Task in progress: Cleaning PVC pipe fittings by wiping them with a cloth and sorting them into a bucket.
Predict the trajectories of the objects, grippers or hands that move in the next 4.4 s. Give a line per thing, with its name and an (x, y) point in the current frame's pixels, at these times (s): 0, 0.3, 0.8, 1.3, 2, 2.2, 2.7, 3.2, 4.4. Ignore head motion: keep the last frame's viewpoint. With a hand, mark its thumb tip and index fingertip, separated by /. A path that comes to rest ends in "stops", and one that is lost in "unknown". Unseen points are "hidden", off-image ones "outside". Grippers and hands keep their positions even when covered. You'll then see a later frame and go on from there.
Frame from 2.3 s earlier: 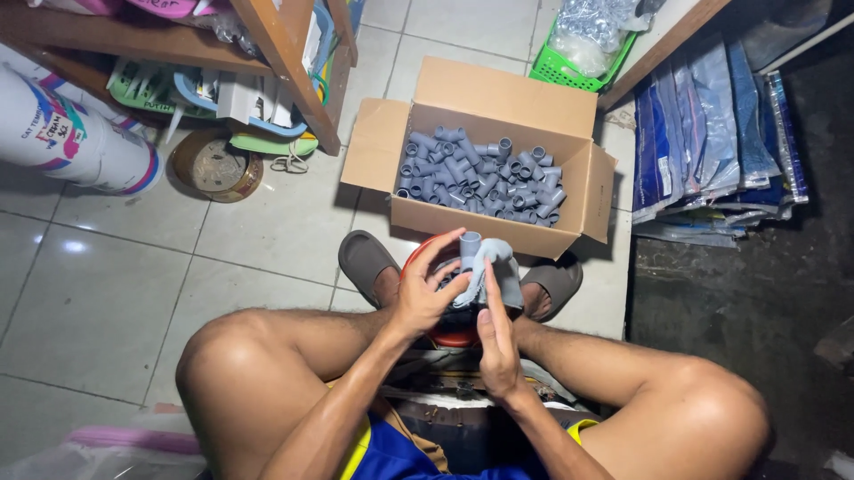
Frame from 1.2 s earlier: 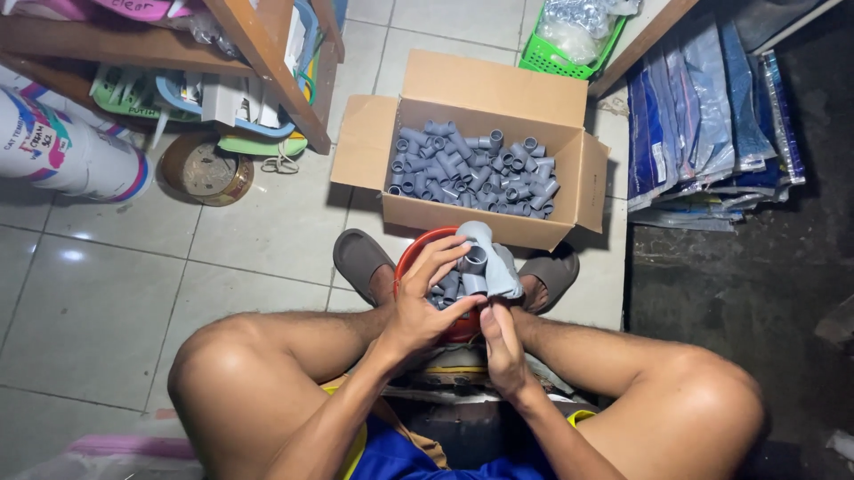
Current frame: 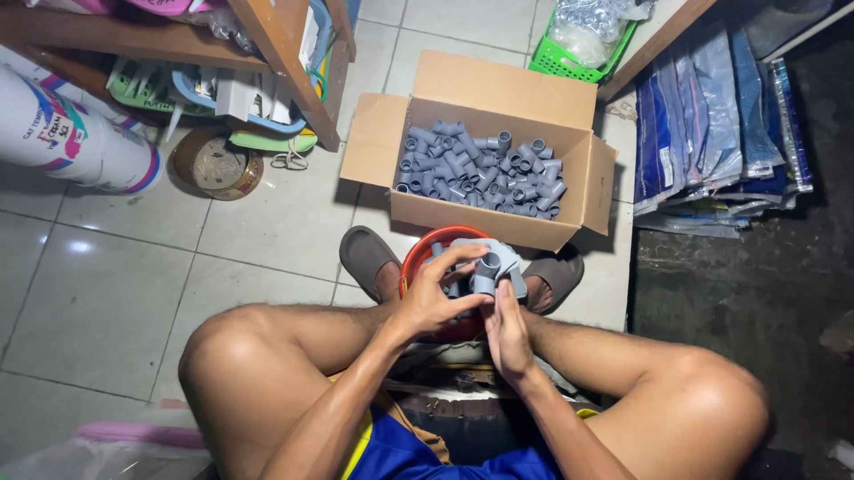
gray PVC tee fitting: (487, 273) (475, 261) (478, 276) (484, 276) (471, 269) (469, 263) (472, 246) (451, 266) (449, 273)
left hand: (492, 299)/(484, 251) (486, 287)/(469, 244) (500, 312)/(478, 272) (500, 301)/(496, 248) (473, 274)/(487, 240) (475, 267)/(480, 259) (459, 251)/(464, 237) (435, 250)/(446, 252) (439, 233)/(450, 256)
right hand: (503, 288)/(497, 264) (520, 279)/(499, 262) (514, 267)/(492, 255) (523, 263)/(500, 250) (496, 264)/(494, 260) (509, 261)/(500, 282) (504, 265)/(508, 268) (516, 264)/(510, 261) (486, 273)/(483, 260)

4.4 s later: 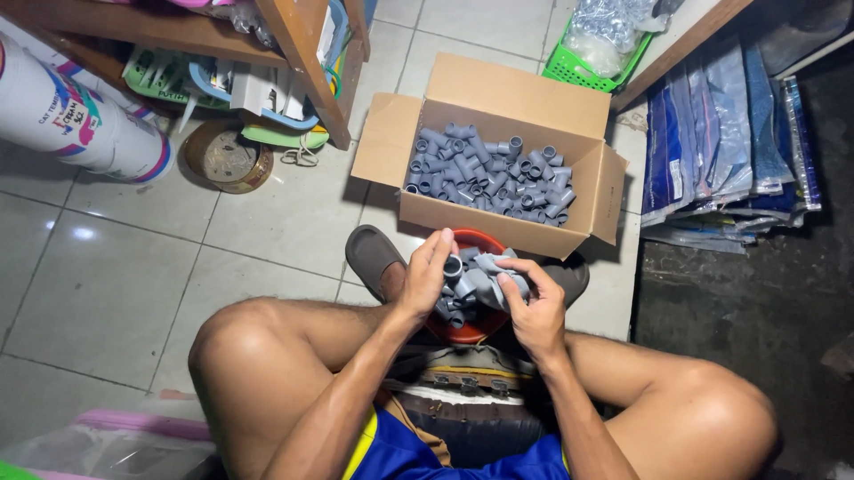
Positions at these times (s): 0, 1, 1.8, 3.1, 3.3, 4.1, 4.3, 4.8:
gray PVC tee fitting: (458, 276) (474, 262) (475, 256) (482, 258) (474, 258) (468, 251) stops
left hand: (449, 236)/(458, 259) (478, 259)/(470, 249) (481, 266)/(459, 225) (471, 278)/(470, 237) (479, 270)/(466, 231) (466, 269)/(477, 251) (460, 267)/(474, 255) (463, 265)/(480, 263)
right hand: (495, 277)/(492, 264) (499, 282)/(510, 269) (486, 284)/(494, 268) (493, 279)/(501, 264) (486, 282)/(490, 269) (488, 280)/(486, 265) (488, 284)/(485, 270) (488, 287)/(483, 279)

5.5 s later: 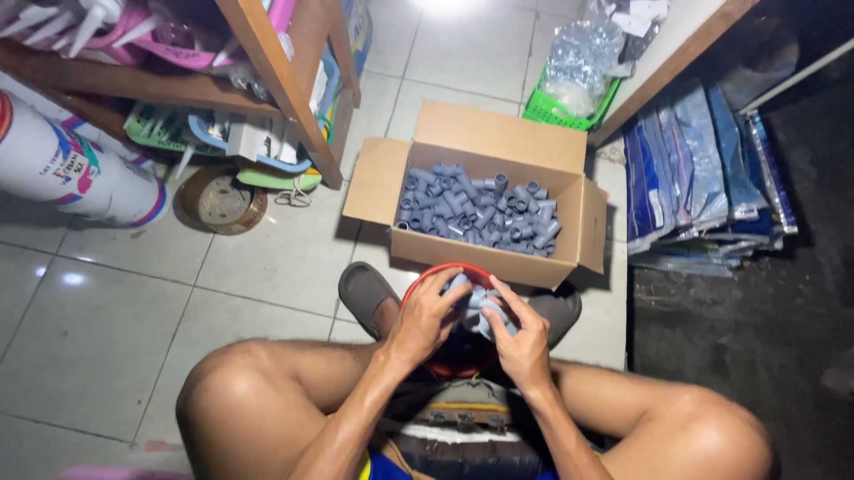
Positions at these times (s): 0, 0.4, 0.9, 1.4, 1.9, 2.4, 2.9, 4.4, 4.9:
light blue-gray cloth: (487, 309) (489, 301) (495, 301) (488, 303) (485, 300) (501, 307) (477, 299) stops
left hand: (452, 311)/(470, 285) (454, 302)/(474, 284) (465, 301)/(462, 262) (458, 301)/(463, 264) (463, 298)/(466, 278) (441, 305)/(454, 276) (462, 306)/(453, 274) (467, 303)/(450, 275) (464, 301)/(447, 260)
right hand: (485, 307)/(483, 284) (483, 304)/(489, 293) (484, 307)/(489, 286) (490, 303)/(491, 290) (477, 306)/(483, 293) (517, 293)/(508, 285) (488, 300)/(480, 289) (471, 321)/(475, 298) (468, 312)/(468, 295)

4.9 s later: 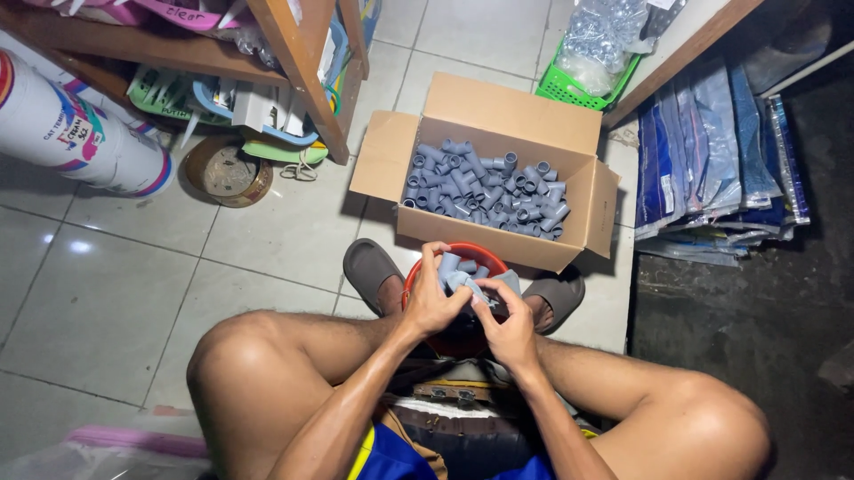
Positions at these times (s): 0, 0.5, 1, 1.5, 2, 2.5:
right hand: (471, 301)/(472, 284) (472, 303)/(478, 279) (475, 300)/(479, 283) (469, 307)/(470, 283) (481, 299)/(485, 287) (478, 288)/(488, 260)

